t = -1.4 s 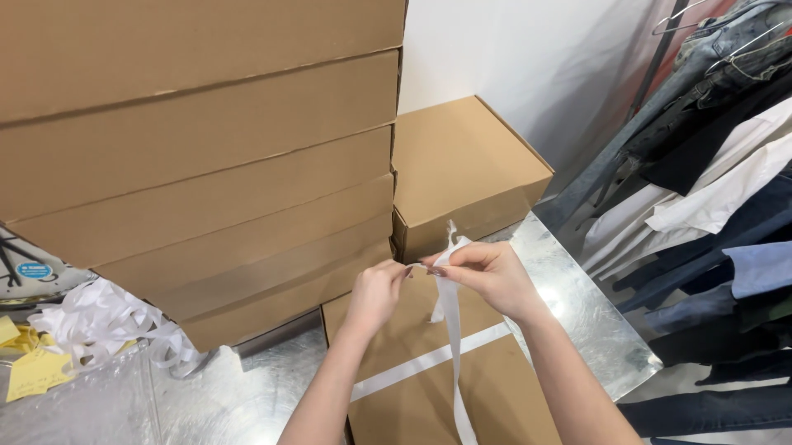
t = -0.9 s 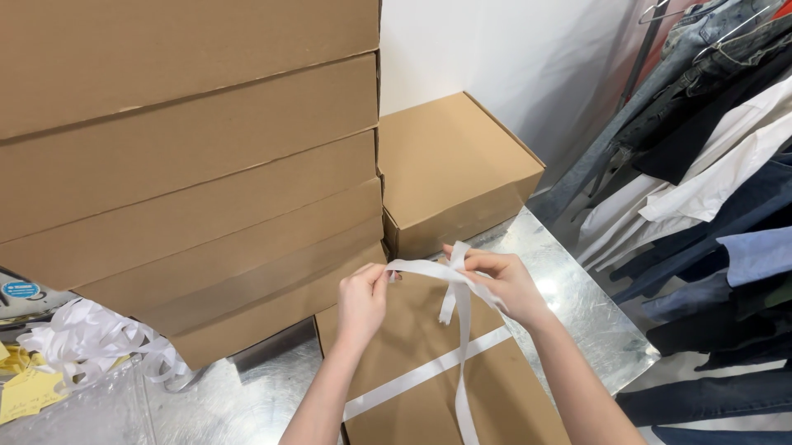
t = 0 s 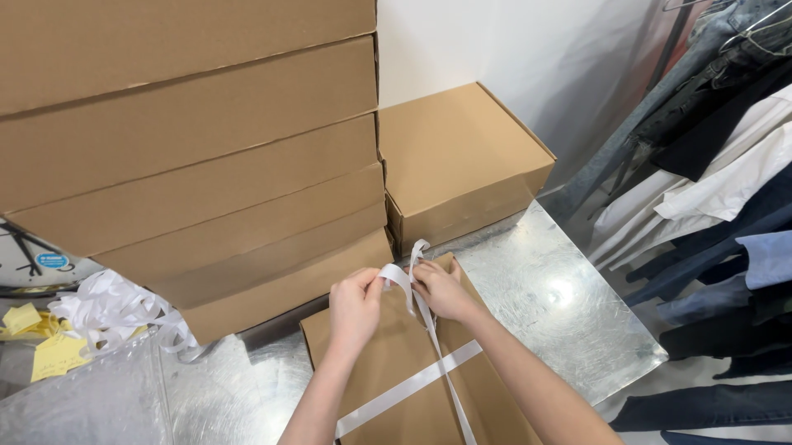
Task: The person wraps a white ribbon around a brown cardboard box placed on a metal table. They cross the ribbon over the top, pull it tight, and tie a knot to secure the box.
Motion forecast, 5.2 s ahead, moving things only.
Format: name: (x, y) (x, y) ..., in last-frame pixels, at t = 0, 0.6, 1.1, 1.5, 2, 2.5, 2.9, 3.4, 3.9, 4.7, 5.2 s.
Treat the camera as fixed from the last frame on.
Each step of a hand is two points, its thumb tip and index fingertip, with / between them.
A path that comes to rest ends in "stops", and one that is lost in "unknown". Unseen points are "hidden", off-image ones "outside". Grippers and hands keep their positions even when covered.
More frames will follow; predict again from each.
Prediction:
white ribbon: (423, 307) (424, 314) (421, 313) (418, 314) (416, 316) (416, 316) (419, 317) (417, 318) (439, 319) (433, 315) (410, 314)
flat brown cardboard box: (418, 371) (418, 377) (414, 379) (410, 380) (407, 382) (406, 381) (406, 379) (404, 380) (410, 362) stops
left hand: (380, 278)/(391, 282) (362, 266)/(376, 264) (340, 254)/(356, 248) (322, 232)/(336, 229) (293, 197)/(308, 195) (269, 177)/(285, 176) (262, 165)/(280, 166) (263, 173)/(280, 173) (326, 251)/(344, 248) (368, 301)/(370, 323) (388, 320)/(395, 349)
right hand: (411, 285)/(413, 288) (411, 293)/(417, 298) (409, 295)/(414, 299) (408, 299)/(412, 304) (406, 302)/(417, 309) (406, 305)/(419, 314) (410, 306)/(423, 315) (409, 304)/(419, 311) (435, 293)/(420, 295) (420, 253)/(403, 260) (379, 236)/(374, 250)

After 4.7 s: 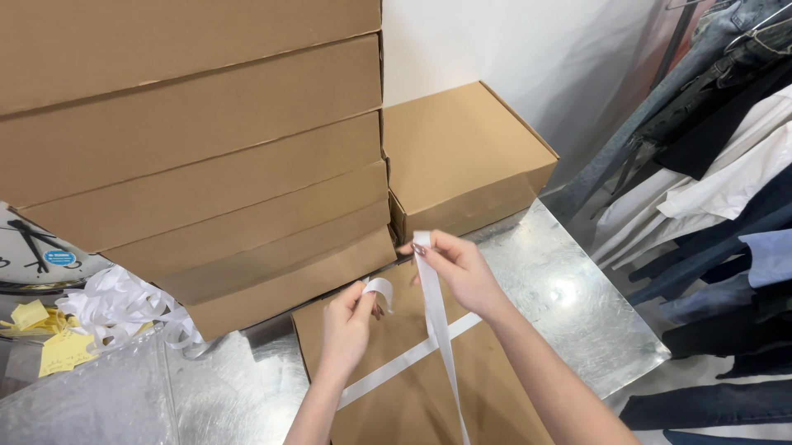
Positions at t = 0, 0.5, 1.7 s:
white ribbon: (434, 309) (411, 307) (406, 339)
left hand: (370, 295)/(372, 317) (390, 312)/(397, 341) (426, 321)/(430, 341)
right hand: (422, 247)/(405, 254) (381, 231)/(376, 244) (435, 320)/(443, 336)

